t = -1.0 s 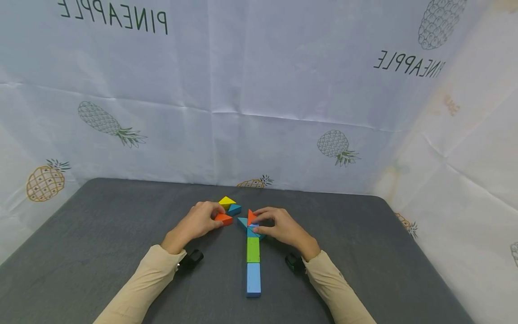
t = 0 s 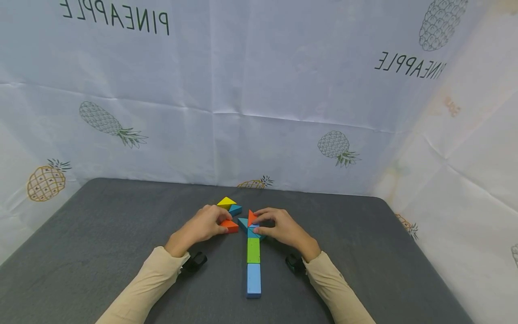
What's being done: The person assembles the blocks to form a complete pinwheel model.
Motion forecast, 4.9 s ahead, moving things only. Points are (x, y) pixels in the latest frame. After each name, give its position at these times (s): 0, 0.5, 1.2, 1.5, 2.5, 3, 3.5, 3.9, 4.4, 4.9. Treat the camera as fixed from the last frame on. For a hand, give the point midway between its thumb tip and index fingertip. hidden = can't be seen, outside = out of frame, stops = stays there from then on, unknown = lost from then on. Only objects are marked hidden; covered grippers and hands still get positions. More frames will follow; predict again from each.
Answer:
left hand: (228, 230) (231, 230) (236, 228) (237, 227) (237, 226) (237, 226) (237, 225) (234, 220) (231, 216) (231, 215)

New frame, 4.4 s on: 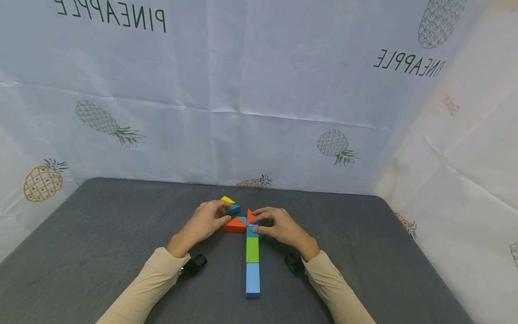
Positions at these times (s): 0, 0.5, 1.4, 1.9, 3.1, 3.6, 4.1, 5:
teal-blue triangular block: (234, 210) (233, 210) (232, 212) (229, 213) (227, 213) (227, 211) (232, 217) (235, 232)
left hand: (230, 215) (230, 215) (229, 217) (228, 216) (224, 214) (227, 214) (232, 220) (234, 238)

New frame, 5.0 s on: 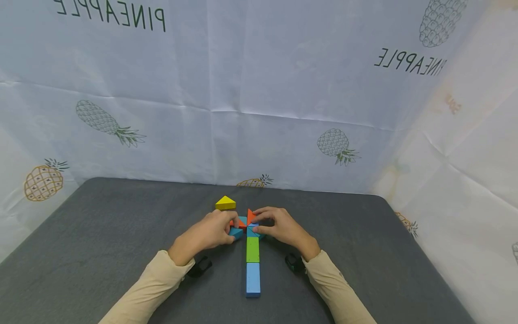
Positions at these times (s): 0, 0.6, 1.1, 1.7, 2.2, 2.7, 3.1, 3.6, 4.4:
left hand: (234, 238) (234, 241) (234, 239) (237, 237) (237, 237) (236, 236) (236, 232) (237, 223) (228, 213)

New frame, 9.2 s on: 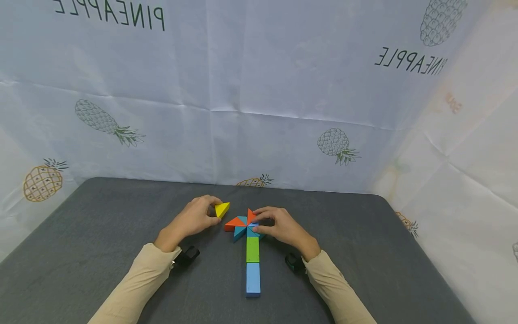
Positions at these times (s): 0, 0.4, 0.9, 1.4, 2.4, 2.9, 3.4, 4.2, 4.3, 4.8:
yellow triangular block: (222, 210) (223, 210) (227, 212) (231, 215) (237, 232) (237, 237) (239, 240) stops
left hand: (219, 214) (220, 214) (225, 217) (229, 221) (235, 240) (237, 245) (238, 250) (236, 251) (236, 251) (237, 246)

